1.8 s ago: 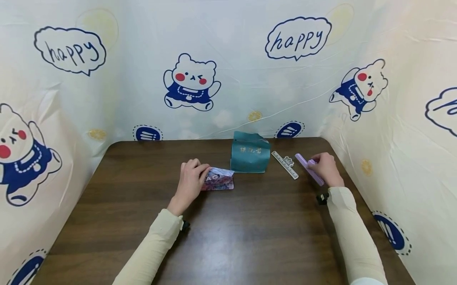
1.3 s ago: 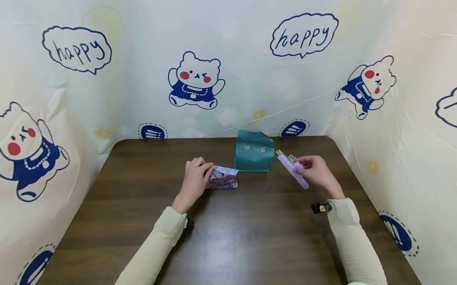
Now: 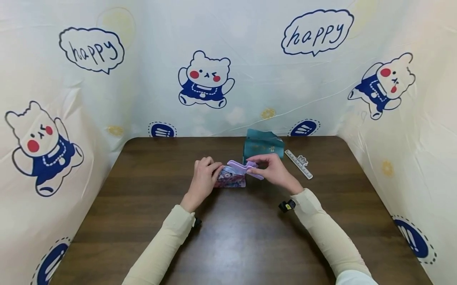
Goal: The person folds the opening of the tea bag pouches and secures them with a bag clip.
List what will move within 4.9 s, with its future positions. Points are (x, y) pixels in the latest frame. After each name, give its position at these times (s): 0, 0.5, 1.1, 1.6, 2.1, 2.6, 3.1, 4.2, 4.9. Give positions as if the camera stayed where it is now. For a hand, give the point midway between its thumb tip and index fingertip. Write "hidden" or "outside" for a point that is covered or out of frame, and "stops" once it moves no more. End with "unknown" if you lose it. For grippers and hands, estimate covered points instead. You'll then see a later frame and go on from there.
purple bag clip: (246, 169) (246, 167) (248, 166) (249, 166) (248, 168) (244, 169) (241, 167) (236, 166) (233, 166)
right hand: (241, 167) (243, 167) (245, 166) (246, 166) (245, 168) (240, 169) (237, 166) (233, 164) (231, 163)

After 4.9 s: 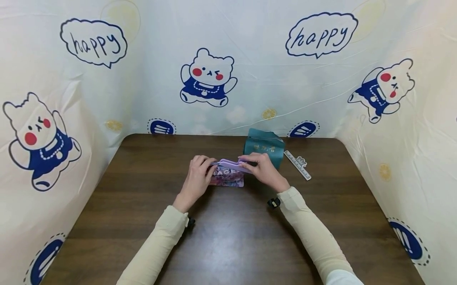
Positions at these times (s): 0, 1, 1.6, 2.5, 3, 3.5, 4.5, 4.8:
purple patterned tea pouch: (227, 177) (226, 177) (226, 177) (226, 177) (226, 179) (227, 179) (215, 160) (214, 158)
purple bag clip: (234, 165) (229, 163) (226, 163) (226, 163) (228, 166) (229, 166) (214, 146) (213, 144)
left hand: (210, 164) (208, 162) (208, 162) (208, 163) (212, 167) (213, 166) (203, 146) (202, 144)
right hand: (232, 162) (225, 161) (223, 161) (222, 162) (223, 167) (220, 169) (210, 149) (208, 146)

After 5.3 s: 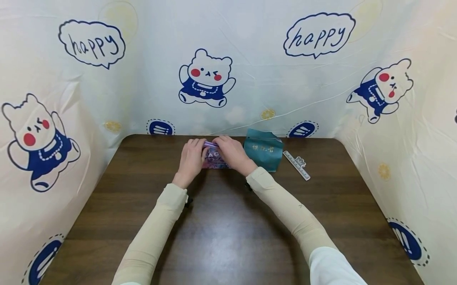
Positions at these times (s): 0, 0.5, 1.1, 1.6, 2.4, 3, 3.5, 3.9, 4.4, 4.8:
teal tea pouch: (264, 150) (264, 150) (262, 152) (265, 154) (266, 153) (263, 162) (248, 168) stops
left hand: (201, 144) (207, 142) (249, 135) (263, 136) (262, 137) (261, 140) (242, 147) (240, 146) (244, 148) (251, 151)
right hand: (207, 147) (208, 144) (258, 133) (268, 135) (268, 138) (269, 142) (250, 148) (250, 150) stops

